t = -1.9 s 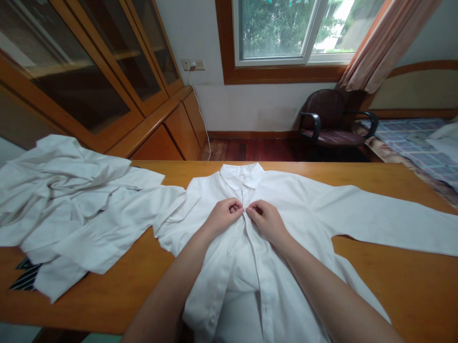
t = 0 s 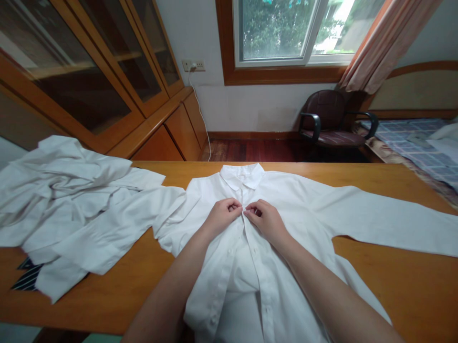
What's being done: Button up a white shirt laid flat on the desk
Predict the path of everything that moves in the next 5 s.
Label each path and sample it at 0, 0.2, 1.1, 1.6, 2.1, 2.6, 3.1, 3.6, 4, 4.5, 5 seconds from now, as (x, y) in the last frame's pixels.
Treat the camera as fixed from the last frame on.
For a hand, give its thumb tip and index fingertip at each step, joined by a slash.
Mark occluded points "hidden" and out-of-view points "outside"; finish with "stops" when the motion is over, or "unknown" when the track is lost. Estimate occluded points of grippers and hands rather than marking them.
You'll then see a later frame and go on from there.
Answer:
white button-up shirt: (253, 238) (253, 239) (253, 239) (253, 238) (253, 238) (252, 239) (252, 241) (256, 248) (255, 252) (254, 240) (257, 234)
left hand: (243, 209)/(242, 212) (243, 210)/(243, 212) (243, 210)/(243, 212) (243, 210)/(242, 212) (243, 210)/(243, 211) (242, 207)/(242, 210) (229, 201)/(233, 201) (222, 204)/(230, 202) (203, 223)/(207, 214) (205, 208)/(208, 198) (179, 228)/(184, 232)
right hand: (246, 213)/(246, 212) (246, 212)/(248, 214) (246, 213)/(247, 212) (246, 210)/(248, 214) (247, 213)/(247, 211) (249, 208)/(249, 211) (262, 209)/(257, 206) (289, 214)/(282, 203) (287, 218)/(281, 206) (284, 210)/(279, 199) (287, 202)/(284, 191)

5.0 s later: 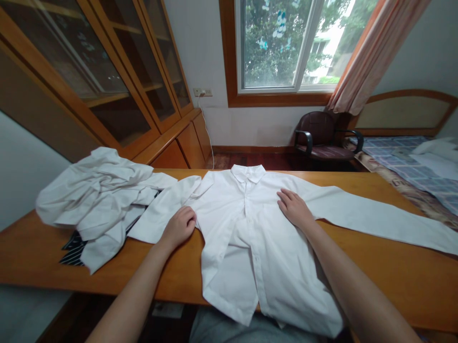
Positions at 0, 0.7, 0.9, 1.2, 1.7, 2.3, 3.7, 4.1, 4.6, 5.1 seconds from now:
white button-up shirt: (255, 227) (254, 226) (254, 222) (253, 219) (253, 221) (253, 222) (251, 219) (250, 219) (248, 218) (249, 210)
left hand: (192, 219)/(196, 223) (210, 217)/(218, 205) (210, 213)/(218, 203) (210, 208)/(218, 199) (200, 210)/(207, 204) (245, 241)/(246, 236) (239, 245)/(238, 239) (223, 279)/(227, 291) (210, 209)/(217, 208) (216, 204)/(220, 198)

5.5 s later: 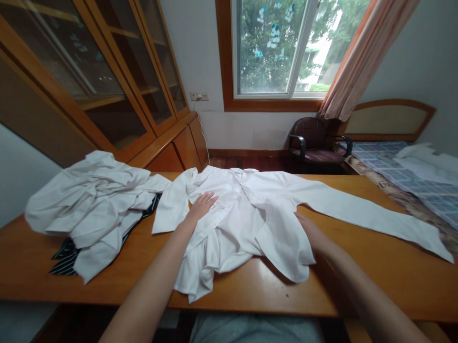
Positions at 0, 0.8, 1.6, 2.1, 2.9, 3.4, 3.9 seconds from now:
white button-up shirt: (246, 210) (246, 211) (247, 218) (247, 219) (247, 221) stops
left hand: (212, 205)/(218, 198) (235, 260)/(237, 241) (234, 288)/(246, 290) (202, 234)/(201, 228) (243, 240)/(234, 241) (242, 227)/(236, 233) (231, 223)/(233, 218)
right hand: (287, 235)/(282, 227) (302, 244)/(299, 242) (312, 244)/(313, 252) (288, 235)/(290, 234) (277, 258)/(282, 257) (301, 291)/(302, 287) (266, 251)/(266, 257)

